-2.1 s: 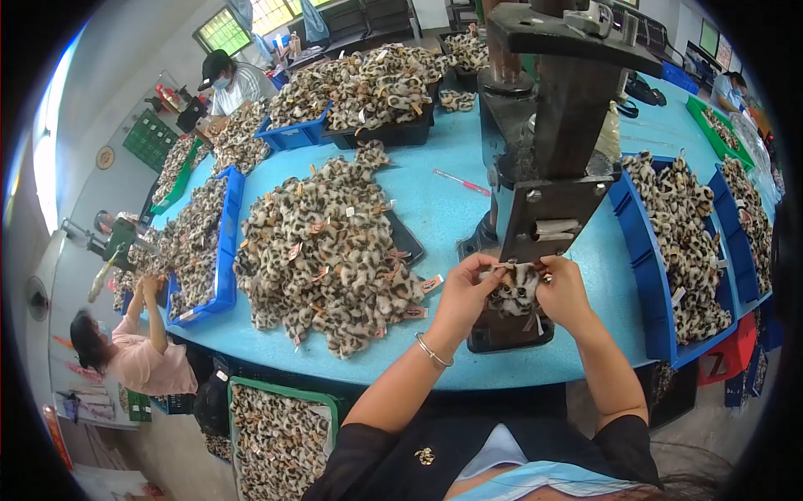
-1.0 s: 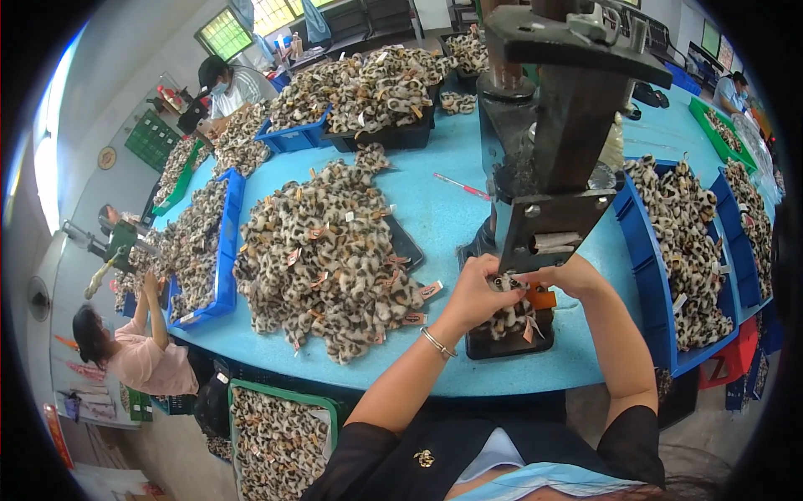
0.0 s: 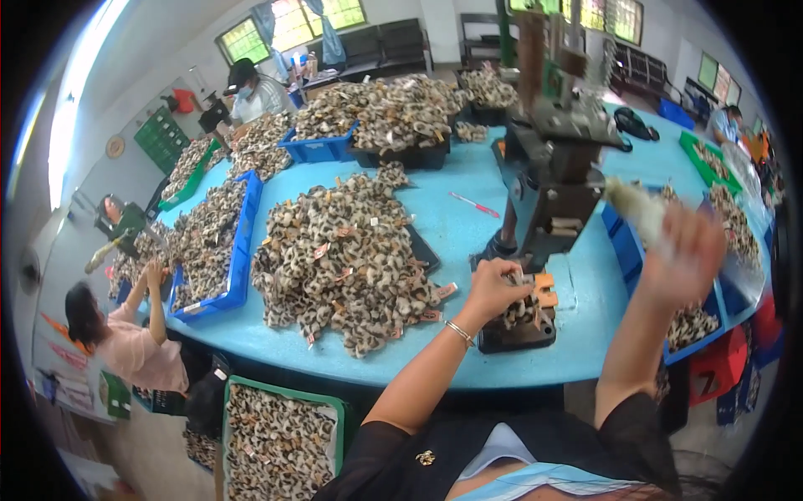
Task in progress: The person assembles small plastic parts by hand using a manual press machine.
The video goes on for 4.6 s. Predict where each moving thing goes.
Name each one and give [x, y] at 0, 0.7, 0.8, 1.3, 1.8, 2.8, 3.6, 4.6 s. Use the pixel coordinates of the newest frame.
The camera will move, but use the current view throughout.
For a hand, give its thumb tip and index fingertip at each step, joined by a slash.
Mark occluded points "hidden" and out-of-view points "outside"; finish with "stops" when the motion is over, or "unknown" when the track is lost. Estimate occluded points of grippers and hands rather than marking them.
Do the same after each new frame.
spotted plush toy: [519, 304] [521, 303] [517, 300] [527, 303] [521, 329] [528, 304] [531, 300] [532, 294]
tape-wrapped press lever with red knob: [657, 223] [609, 155] stops
left hand: [528, 292]/[515, 273] [507, 284]/[496, 295] [506, 281]/[501, 292] [519, 307]/[514, 298] [522, 339]/[518, 325] [521, 295]/[517, 285] [528, 294]/[522, 280] [514, 281]/[505, 263]
right hand: [689, 184]/[683, 181] [541, 274]/[537, 275] [525, 287]/[518, 288] [535, 315]/[540, 304] [535, 338]/[538, 324] [538, 290]/[532, 280] [615, 194]/[624, 171] [600, 228]/[599, 214]

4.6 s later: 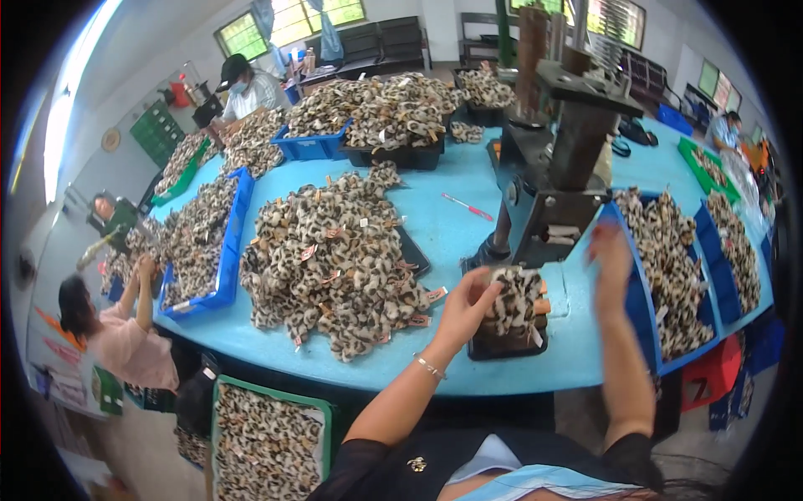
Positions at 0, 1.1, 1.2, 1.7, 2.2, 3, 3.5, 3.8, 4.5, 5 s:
spotted plush toy: [514, 301] [496, 343] [493, 338] [490, 345] [518, 311] [514, 311] [513, 301] [516, 297] [519, 296] [524, 304]
tape-wrapped press lever with red knob: [605, 160] [605, 160] [605, 160] [605, 160] [605, 160] [605, 160] [605, 160] [605, 160] [605, 160] [658, 242]
left hand: [495, 287]/[487, 268] [476, 326]/[476, 321] [480, 317]/[480, 312] [471, 333]/[470, 319] [503, 313]/[500, 299] [499, 289]/[502, 280] [511, 303]/[501, 284] [508, 306]/[506, 281] stops
right hand: [587, 232]/[587, 216] [494, 363]/[500, 342] [483, 352]/[486, 332] [489, 347]/[500, 323] [511, 319]/[519, 298] [522, 291]/[517, 289] [519, 280]/[525, 261] [538, 246]/[541, 227] [593, 183]/[586, 180] [685, 204]/[678, 207]

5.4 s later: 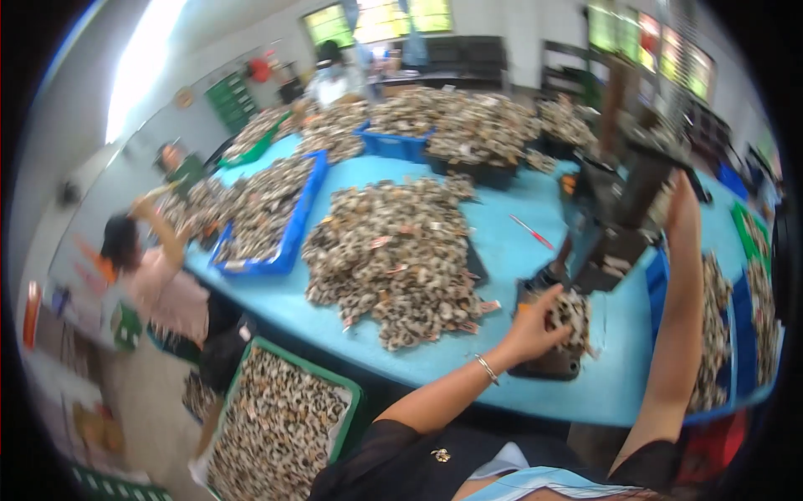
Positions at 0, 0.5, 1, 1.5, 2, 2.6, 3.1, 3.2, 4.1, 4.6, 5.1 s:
spotted plush toy: [568, 318] [487, 277] hidden hidden hidden hidden hidden hidden hidden hidden hidden
spotted plush toy: hidden hidden [709, 317] [697, 297] [561, 343] [541, 368] [545, 339] stops
tape-wrapped press lever with red knob: [669, 188] [659, 190] [649, 192] [649, 192] [649, 192] [649, 192] [649, 192] [649, 192] [649, 192] [649, 192] [694, 295]
left hand: [563, 332]/[552, 287] [468, 298]/[465, 277] [400, 260]/[393, 246] [535, 350]/[540, 351] [537, 356]/[540, 341] [541, 373]/[537, 350] [540, 323]/[546, 322] [545, 311]/[548, 312] [555, 326]/[552, 313] [554, 329]/[544, 313] [554, 325]/[546, 308]
right hand: [661, 176]/[650, 169] [560, 349]/[559, 337] [707, 321]/[708, 314] [694, 325]/[697, 314] [565, 365]/[564, 354] [551, 356]/[542, 359] [561, 331]/[558, 328] [561, 324]/[563, 316] [562, 320]/[563, 306] [602, 288]/[612, 280] [735, 273]/[717, 289]

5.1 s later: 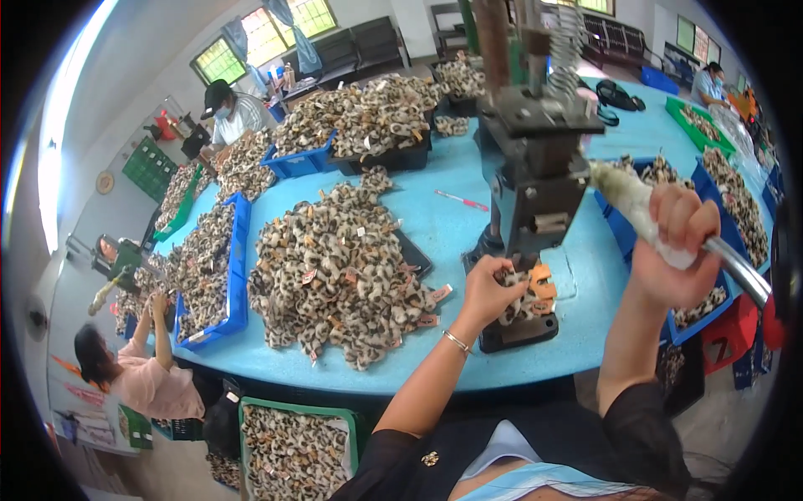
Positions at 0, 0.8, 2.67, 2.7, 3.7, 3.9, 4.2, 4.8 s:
tape-wrapped press lever with red knob: [662, 223] [579, 138] [579, 138] [579, 138] [561, 64] [661, 218] [570, 65] [581, 127]
left hand: [522, 286]/[508, 271] [500, 281]/[500, 285] [524, 288]/[514, 283] [525, 288]/[514, 283] [522, 288]/[512, 273] [522, 289]/[513, 273] [521, 286]/[510, 266] [509, 295]/[509, 295]
right hand: [705, 186]/[688, 208] [519, 275]/[516, 276] [529, 277]/[529, 266] [528, 275]/[529, 263] [558, 28]/[545, 30] [704, 240]/[682, 230] [582, 31]/[554, 31] [528, 309]/[538, 294]

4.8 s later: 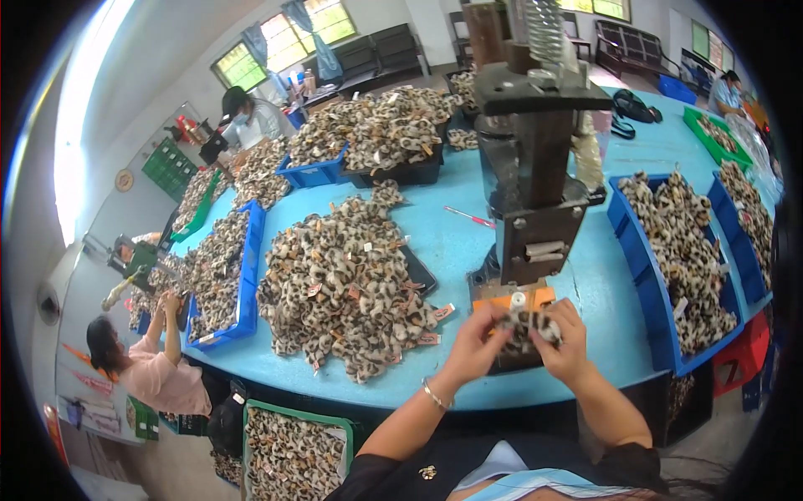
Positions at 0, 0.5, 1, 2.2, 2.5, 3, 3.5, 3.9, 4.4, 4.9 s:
spotted plush toy: [527, 331] [529, 368] [523, 358] [519, 315] [522, 320] [524, 314] [525, 314] [522, 310] [525, 307] [540, 304]
tape-wrapped press lever with red knob: [585, 138] [585, 138] [585, 138] [585, 138] [585, 138] [585, 138] [585, 138] [585, 138] [568, 85] [594, 83]
left hand: [507, 318]/[509, 317] [523, 357]/[522, 360] [514, 332]/[511, 333] [511, 306]/[511, 299] [505, 295]/[508, 288] [522, 313]/[512, 292] [521, 313]/[512, 288] [523, 312]/[513, 288] [521, 308]/[512, 285] [533, 311]/[515, 285]
right hand: [527, 333]/[539, 319] [527, 379]/[531, 363] [514, 382]/[522, 362] [523, 309]/[528, 294] [527, 305]/[525, 300] [522, 296]/[525, 288] [518, 291]/[516, 291] [523, 294]/[527, 290] [569, 37]/[567, 46] [610, 65]/[587, 59]

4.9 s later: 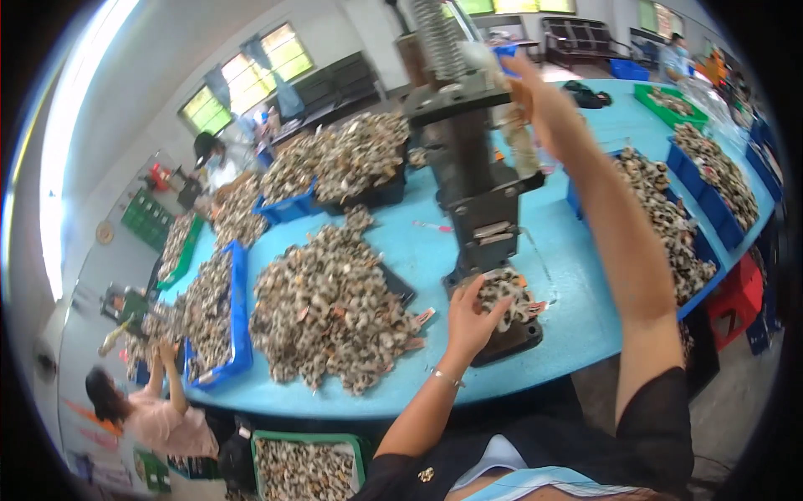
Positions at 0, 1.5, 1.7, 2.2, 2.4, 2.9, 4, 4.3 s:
spotted plush toy: hidden [496, 338] [481, 339] [481, 325] [487, 335] [487, 315] stops
tape-wrapped press lever with red knob: [502, 90] [491, 131] [491, 131] [491, 131] [491, 131] [491, 131] [491, 131] [523, 128]
left hand: [498, 304]/[477, 285] [501, 339]/[496, 327] [479, 339]/[470, 324] [466, 328]/[468, 313] [470, 327]/[469, 317] [463, 303]/[455, 298] [485, 308]/[472, 296] [484, 302]/[471, 293]
right hand: [517, 70]/[499, 70] [524, 312]/[514, 312] [498, 324]/[491, 325] [498, 305]/[493, 312] [498, 312]/[494, 314] [494, 293]/[485, 278] [532, 88]/[522, 79] [540, 76]/[524, 67]

